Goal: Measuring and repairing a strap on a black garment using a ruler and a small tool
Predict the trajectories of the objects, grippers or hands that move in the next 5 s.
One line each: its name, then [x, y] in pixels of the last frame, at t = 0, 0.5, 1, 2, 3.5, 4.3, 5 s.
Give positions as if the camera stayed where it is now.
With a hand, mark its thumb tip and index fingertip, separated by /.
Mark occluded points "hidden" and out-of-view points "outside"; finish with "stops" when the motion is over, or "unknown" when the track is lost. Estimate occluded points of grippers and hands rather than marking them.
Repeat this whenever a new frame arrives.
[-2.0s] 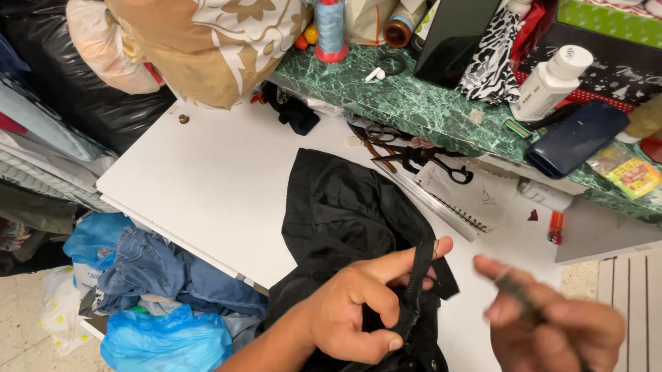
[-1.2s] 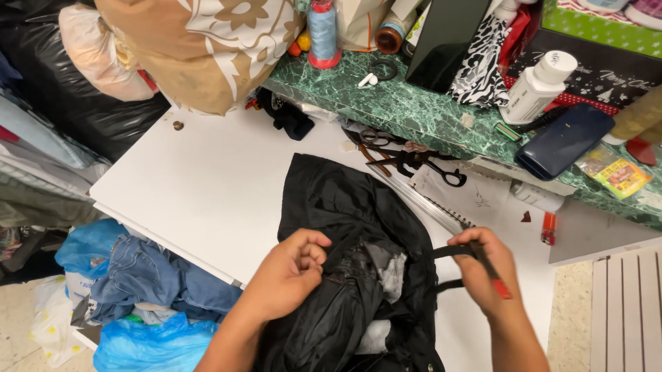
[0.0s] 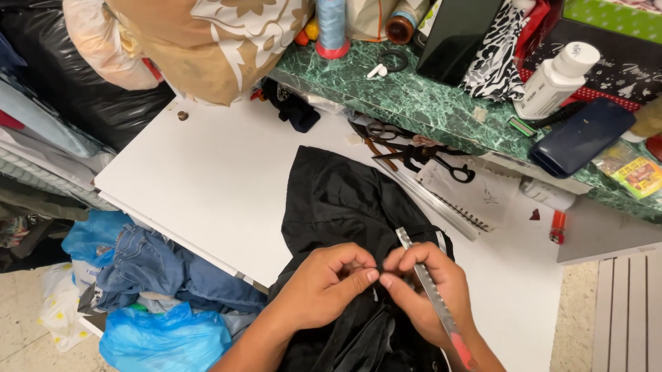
black jacket: [352, 243] [355, 257] [359, 259] [359, 262] [343, 254] [338, 256] [341, 251]
thin metal blade with red end: [434, 298] [443, 300] [460, 312] [499, 340] [454, 296] [448, 297] [447, 313]
left hand: [376, 273]/[373, 278] [361, 257]/[365, 257] [358, 243]/[362, 248] [348, 267]/[359, 242] [381, 280]/[373, 262] [372, 276]/[367, 282] [383, 273]/[384, 267]
right hand: [385, 275]/[402, 277] [390, 289]/[413, 289] outside [443, 322]/[499, 339] [394, 278]/[414, 270] [395, 264]/[415, 271] [395, 280]/[413, 287]

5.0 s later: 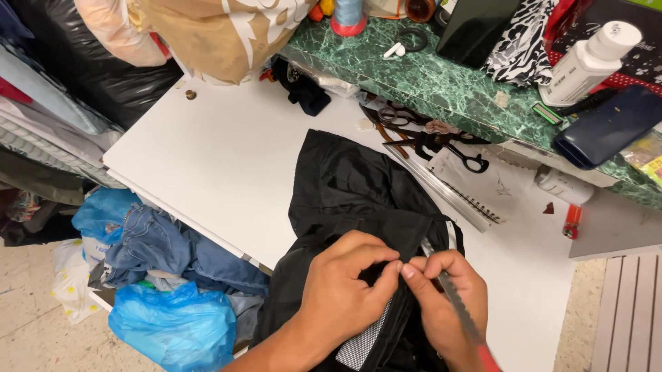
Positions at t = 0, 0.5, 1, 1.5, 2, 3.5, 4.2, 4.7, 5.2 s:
black jacket: [352, 238] [358, 235] [365, 252] [351, 247] [363, 256] [311, 229] [301, 245] [263, 200] [199, 169]
thin metal blade with red end: [458, 305] [422, 308] [479, 295] [475, 288] [487, 266] [540, 287] [351, 289] [333, 236] [329, 223]
long black fabric strap: [458, 238] [458, 238] [458, 238] [458, 238] hidden [468, 289] [432, 268] stops
left hand: [396, 261]/[397, 255] [388, 273]/[382, 270] [318, 234]/[317, 264] [416, 268]/[410, 267] [343, 253]/[355, 242] [337, 245]/[327, 233] [275, 231]/[275, 231] [252, 200]/[258, 208] [204, 147]/[231, 151]
right hand: [406, 269]/[424, 277] [401, 286]/[409, 290] [429, 261]/[452, 270] [423, 250]/[446, 260] [437, 227]/[456, 237] [523, 258]/[535, 270] [320, 279]/[337, 275] [293, 219]/[308, 223] [284, 207]/[308, 196]

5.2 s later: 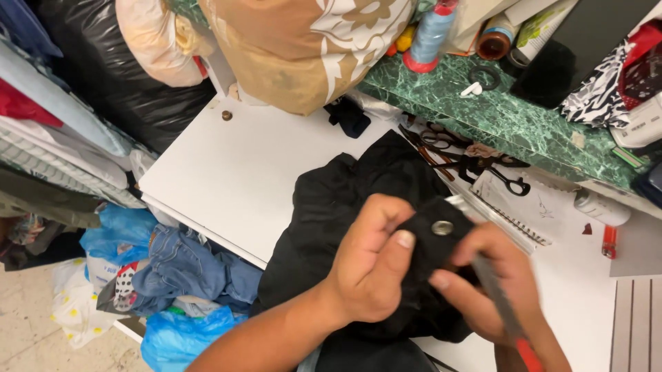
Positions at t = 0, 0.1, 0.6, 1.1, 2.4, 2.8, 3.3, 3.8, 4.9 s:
black jacket: [352, 238] [361, 237] [361, 223] [364, 229] [373, 231] [372, 232] [366, 232] [388, 226] [388, 232]
thin metal blade with red end: [496, 295] [469, 281] [421, 264] [397, 303] [423, 292] [426, 286] [473, 280] [452, 291] [455, 319]
left hand: [403, 234]/[407, 228] [387, 230]/[388, 227] [367, 259]/[359, 263] [355, 280]/[358, 280] [373, 270]/[366, 270] [369, 271]/[366, 285] [391, 271]/[386, 285] [419, 265]/[406, 283] [412, 286]/[397, 300]
right hand: [434, 273]/[457, 262] [408, 263]/[424, 257] [383, 241]/[401, 246] [357, 296]/[381, 290] [389, 270]/[398, 270] [386, 264]/[403, 266] [441, 256]/[440, 245] [449, 303]/[444, 291] [437, 299]/[451, 315]

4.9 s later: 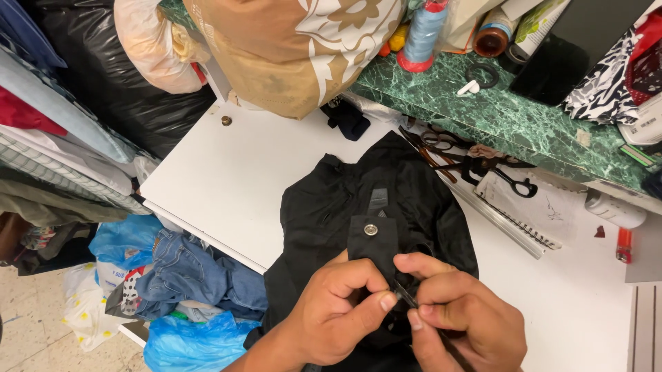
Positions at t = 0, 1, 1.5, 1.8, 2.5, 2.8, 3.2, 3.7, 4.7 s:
black jacket: [367, 238] [370, 235] [374, 239] [388, 241] [382, 234] [370, 234] [368, 236] [375, 240] [375, 235]
thin metal blade with red end: [434, 331] [447, 306] [511, 310] [495, 308] [452, 303] [447, 246] [442, 282] [447, 274] [514, 274]
long black fabric strap: hidden hidden hidden [580, 311] [499, 289] stops
left hand: [391, 294]/[376, 309] [374, 280]/[367, 293] [350, 244]/[344, 250] [359, 219]/[355, 195] [369, 243]/[377, 207] [365, 258]/[371, 213] [375, 260]/[378, 213] [365, 269]/[375, 227] [287, 241]/[271, 205]
right hand: [416, 309]/[431, 326] [389, 284]/[407, 279] [485, 291]/[485, 307] outside [448, 281]/[411, 243] [435, 225]/[423, 223] [422, 267]/[412, 261] [427, 242]/[417, 252] [499, 265]/[507, 251]

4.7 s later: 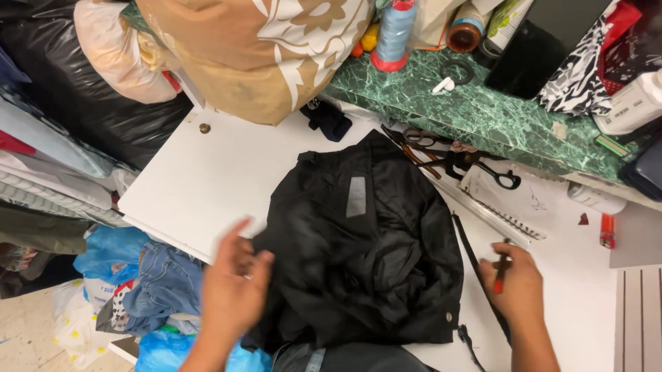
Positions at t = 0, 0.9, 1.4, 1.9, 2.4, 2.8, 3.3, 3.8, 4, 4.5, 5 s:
black jacket: [357, 243] [317, 253] [171, 241] [323, 253] [314, 247] [324, 258] [343, 268] [337, 281] [355, 293] [320, 271] [339, 270]
thin metal blade with red end: [502, 269] [474, 246] [474, 246] [474, 246] [474, 246] [468, 252] [447, 243] [460, 328] [523, 316] [478, 350] [562, 351]
left hand: [267, 255]/[249, 219] [295, 246]/[324, 239] [235, 75]/[253, 60] [385, 222]/[388, 201] [393, 296]/[392, 274] [395, 294]/[393, 301] [441, 330]/[450, 331] [423, 265]/[408, 268] [447, 282]/[430, 283] [401, 324]/[408, 293] [446, 310]/[447, 315]
right hand: [485, 262]/[493, 247] [374, 263]/[377, 250] outside/[439, 370] [445, 304]/[435, 305] [456, 271]/[445, 254] [480, 261]/[479, 258] [439, 263]/[433, 236] [448, 345]/[442, 318] [507, 311]/[487, 308] [473, 360]/outside [504, 334]/[503, 328]

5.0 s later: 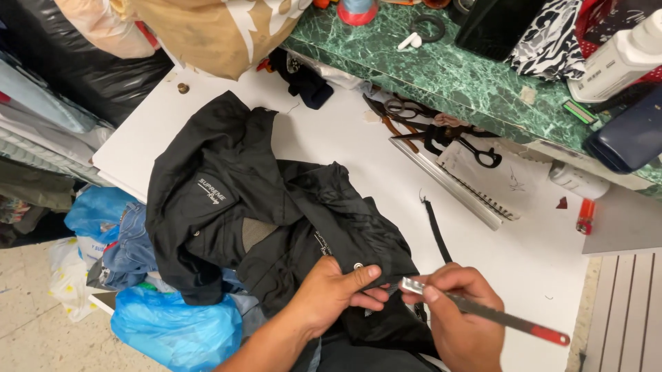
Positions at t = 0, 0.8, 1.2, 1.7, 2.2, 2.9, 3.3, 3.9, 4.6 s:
black jacket: [279, 222] [270, 230] [269, 223] [271, 226] [265, 227] [262, 226] [260, 227] [257, 227] [269, 230]
thin metal blade with red end: [484, 311] [458, 323] [432, 318] [453, 328] [439, 320] [510, 321] [477, 313] [441, 319] [488, 323]
left hand: [380, 268]/[386, 275] [384, 272]/[397, 266] [381, 259]/[396, 265] [381, 265]/[400, 270] [377, 273]/[388, 292] [336, 229]/[326, 260] [365, 273]/[371, 253] [356, 289]/[381, 250] [332, 251]/[333, 267]
right hand: [429, 292]/[429, 286] [419, 290]/[417, 288] [408, 293]/[409, 294] [415, 294]/[417, 292] [402, 303]/[402, 309] [477, 305]/[458, 291] [414, 282]/[420, 278] [387, 285]/[402, 285] [447, 296]/[456, 300]

